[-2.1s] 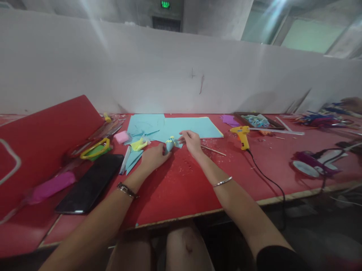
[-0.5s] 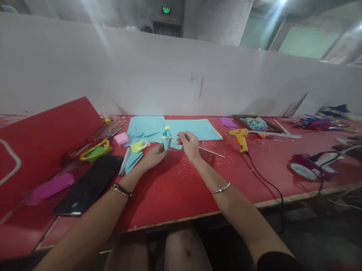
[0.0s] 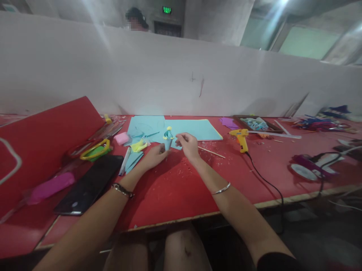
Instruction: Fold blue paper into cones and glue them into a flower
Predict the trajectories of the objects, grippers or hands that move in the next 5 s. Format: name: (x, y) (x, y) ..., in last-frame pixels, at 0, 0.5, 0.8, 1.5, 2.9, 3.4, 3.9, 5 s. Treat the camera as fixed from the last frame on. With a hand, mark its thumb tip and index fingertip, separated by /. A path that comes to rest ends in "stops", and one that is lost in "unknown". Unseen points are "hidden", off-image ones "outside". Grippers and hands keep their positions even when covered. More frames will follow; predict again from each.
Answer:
right hand: (178, 135)/(176, 137) (177, 135)/(177, 137) (178, 135)/(176, 133) (170, 140)/(168, 139) (172, 139)/(170, 138) (167, 144)/(168, 137) (168, 144)/(172, 135) (170, 144)/(175, 137)

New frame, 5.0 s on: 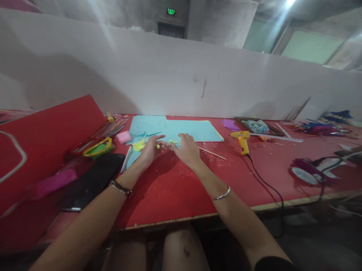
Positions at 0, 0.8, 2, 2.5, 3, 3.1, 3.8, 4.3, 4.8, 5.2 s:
left hand: (158, 136)/(165, 137) (168, 141)/(174, 145) (158, 138)/(157, 141) (158, 145)/(157, 142) (159, 140)/(160, 139) (157, 139)/(158, 140) (158, 143)/(158, 140) (158, 142)/(158, 141) unknown
right hand: (172, 144)/(176, 137) (168, 145)/(165, 144) (171, 140)/(169, 144) (174, 138)/(176, 142) (174, 139)/(174, 142) (175, 140)/(173, 139) (179, 139)/(174, 139) (170, 151)/(175, 142) (169, 142)/(169, 138) (168, 141)/(166, 139)

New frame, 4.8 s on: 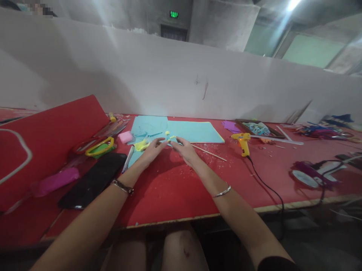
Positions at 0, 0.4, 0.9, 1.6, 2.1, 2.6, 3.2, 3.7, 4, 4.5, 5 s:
right hand: (171, 142)/(170, 139) (170, 141)/(168, 139) (177, 137)/(174, 137) (174, 139)/(172, 135) (169, 144)/(165, 143) (170, 144)/(164, 144) (170, 143)/(166, 144) (171, 144)/(169, 142) (168, 147)/(171, 138) (170, 153)/(166, 147) (172, 152)/(166, 145)

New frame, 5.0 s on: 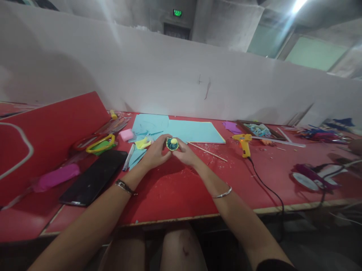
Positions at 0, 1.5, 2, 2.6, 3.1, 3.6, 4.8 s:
blue paper cone ornament with yellow trim: (173, 145) (171, 150) (171, 148) (168, 147) (171, 149) (170, 144) (159, 140)
left hand: (170, 149)/(173, 138) (179, 155)/(176, 138) (179, 154)/(176, 143) (178, 152)/(173, 137) (178, 155)/(172, 137) (176, 152)/(171, 140) (172, 146)/(168, 152)
right hand: (173, 151)/(167, 144) (168, 153)/(163, 152) (169, 151)/(166, 149) (171, 151)/(167, 155) (169, 153)/(168, 156) (172, 153)/(167, 155) (164, 153)/(164, 161)

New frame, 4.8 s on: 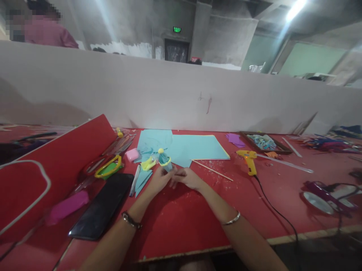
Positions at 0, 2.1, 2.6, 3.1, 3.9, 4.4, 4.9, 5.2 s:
blue paper cone ornament with yellow trim: (166, 163) (163, 169) (165, 158) (217, 168) (278, 168) (265, 167) (257, 166) (257, 166)
small yellow paper piece: hidden hidden hidden (162, 171) hidden hidden (172, 177) (173, 175)
left hand: (178, 169)/(175, 174) (178, 171)/(173, 173) (177, 173)/(171, 171) (167, 171)/(168, 165) (168, 170)/(170, 172) (167, 170)/(171, 168) (174, 177)/(172, 178) (174, 178)/(174, 177)
right hand: (171, 178)/(171, 184) (172, 175)/(171, 182) (172, 174)/(174, 182) (221, 185)/(218, 191) (278, 184)/(271, 188) (269, 178)/(268, 180) unknown

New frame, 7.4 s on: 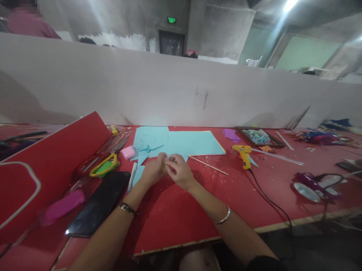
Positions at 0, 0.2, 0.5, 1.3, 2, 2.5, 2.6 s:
bunch of yellow paper scraps: (165, 164) (165, 164) (164, 166) (152, 164) (142, 162) stops
left hand: (167, 167)/(166, 159) (165, 165)/(164, 157) (164, 166)/(165, 159) (153, 157)/(151, 147) (169, 167)/(172, 160) (170, 170)/(171, 162) (169, 171)/(171, 163)
right hand: (167, 167)/(163, 165) (166, 169)/(162, 164) (165, 173)/(160, 172) (187, 159)/(185, 151) (198, 155)/(194, 156) (192, 157)/(190, 152) (191, 157)/(189, 151)

